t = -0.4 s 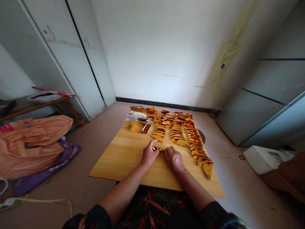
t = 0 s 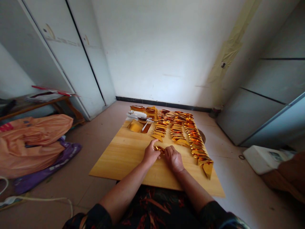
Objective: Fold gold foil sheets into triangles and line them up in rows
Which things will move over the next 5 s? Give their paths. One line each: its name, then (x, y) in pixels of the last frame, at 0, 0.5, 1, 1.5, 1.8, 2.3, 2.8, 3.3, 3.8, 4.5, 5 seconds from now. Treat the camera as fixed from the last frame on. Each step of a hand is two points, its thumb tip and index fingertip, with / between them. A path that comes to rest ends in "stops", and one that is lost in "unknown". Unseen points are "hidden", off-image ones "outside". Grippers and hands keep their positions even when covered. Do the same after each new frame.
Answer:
folded gold foil piece: (160, 151) (161, 151) (161, 150) (160, 150) (161, 149) (160, 149) (161, 149) (161, 148) (162, 148) (163, 145) (187, 131)
left hand: (160, 152)/(158, 140) (161, 151)/(158, 141) (160, 150)/(159, 143) (160, 152)/(160, 143) (160, 151)/(160, 144) (159, 151)/(160, 143) (159, 151)/(161, 143) (158, 148)/(158, 142) (158, 149)/(158, 141) (158, 150)/(157, 140) (154, 148)/(155, 142)
right hand: (166, 150)/(165, 153) (166, 149)/(165, 153) (165, 150)/(164, 148) (165, 150)/(165, 153) (164, 150)/(164, 152) (164, 150)/(165, 153) (164, 150)/(165, 153) (167, 151)/(166, 151) (168, 149)/(166, 150) (171, 147)/(170, 150) (189, 131)/(189, 134)

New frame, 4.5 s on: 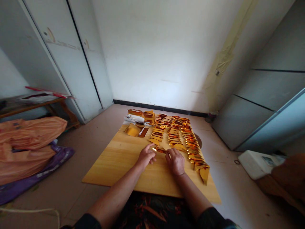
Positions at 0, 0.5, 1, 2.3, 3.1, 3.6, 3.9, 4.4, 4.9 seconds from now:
folded gold foil piece: (160, 150) (184, 136) (185, 129) (184, 125) hidden hidden hidden hidden hidden
gold foil sheet with white back: (134, 131) (134, 131) (134, 131) (134, 131) (138, 132) (138, 131) (130, 129) (157, 136) (156, 162)
left hand: (155, 155)/(154, 145) (151, 153)/(152, 147) (150, 160)/(153, 155) (149, 162)/(153, 160) (138, 136)/(139, 138) (137, 134)/(136, 139) (129, 133)/(131, 138) (146, 139)/(149, 137) (150, 159)/(150, 151)
right hand: (168, 152)/(167, 155) (186, 136)/(185, 139) (185, 131)/(185, 133) (182, 129)/(182, 129) (159, 156)/(160, 159) (160, 157)/(161, 160) (160, 157)/(161, 160) (164, 145)/(158, 143) (163, 156)/(162, 146)

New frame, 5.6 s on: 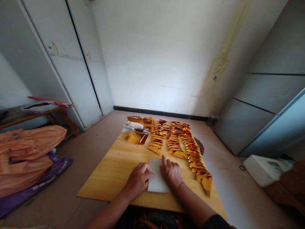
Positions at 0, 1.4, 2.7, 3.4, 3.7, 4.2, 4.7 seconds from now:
gold foil sheet with white back: (157, 177) (157, 169) stops
left hand: (147, 178)/(155, 177) (152, 171)/(154, 161) (153, 169)/(156, 168) (151, 173)/(155, 167) (150, 174)/(155, 166) (148, 175)/(155, 167) (152, 175)/(155, 166)
right hand: (164, 165)/(162, 157) (162, 161)/(163, 164) (163, 163)/(162, 164) (159, 172)/(161, 169) (165, 171)/(163, 169) (170, 171)/(164, 173) (166, 174)/(164, 172)

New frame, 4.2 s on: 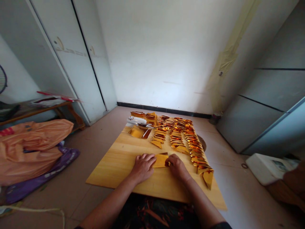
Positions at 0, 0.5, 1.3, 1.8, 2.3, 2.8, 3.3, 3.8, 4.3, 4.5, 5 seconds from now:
left hand: (150, 168)/(157, 160) (155, 168)/(157, 160) (155, 169)/(157, 163) (153, 162)/(156, 162) (154, 157)/(155, 156) (154, 158)/(156, 156) (154, 158)/(155, 159) (152, 158)/(152, 157) (152, 158)/(153, 157) (152, 159)/(153, 157) (149, 159)/(153, 158)
right hand: (171, 165)/(166, 166) (167, 167)/(166, 166) (163, 166)/(163, 162) (166, 162)/(164, 164) (166, 156)/(166, 157) (167, 157)/(167, 155) (164, 157)/(164, 158) (159, 159)/(163, 158) (166, 160)/(165, 159) (169, 161)/(166, 159) (170, 160)/(166, 161)

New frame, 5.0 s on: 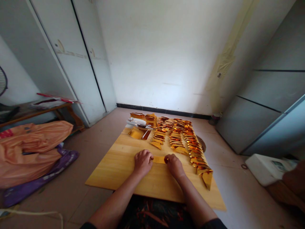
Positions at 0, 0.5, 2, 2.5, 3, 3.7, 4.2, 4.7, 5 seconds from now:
left hand: (149, 160)/(152, 159) (154, 161)/(152, 159) (151, 162)/(153, 163) (151, 165)/(154, 164) (153, 168)/(155, 165) (153, 164)/(154, 164) (152, 161)/(153, 165) (152, 160)/(152, 162) (152, 160)/(151, 162)

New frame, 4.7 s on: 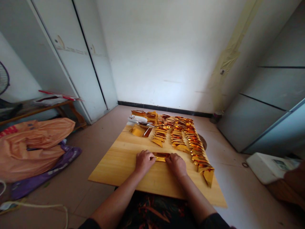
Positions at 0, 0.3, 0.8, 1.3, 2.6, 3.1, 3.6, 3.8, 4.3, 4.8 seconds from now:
left hand: (153, 157)/(153, 159) (154, 157)/(153, 159) (153, 157)/(152, 159) (156, 157)/(156, 159) (154, 165)/(158, 163) (156, 161)/(158, 160) (155, 160)/(157, 160) (155, 163)/(157, 163) (156, 163)/(156, 165) (155, 163)/(157, 157)
right hand: (168, 158)/(170, 160) (168, 158)/(169, 159) (169, 158)/(169, 159) (169, 158)/(169, 157) (170, 160)/(168, 159) (171, 160)/(168, 159) (171, 162)/(168, 160) (172, 163)/(170, 159) (170, 161)/(169, 153) (171, 162)/(168, 153)

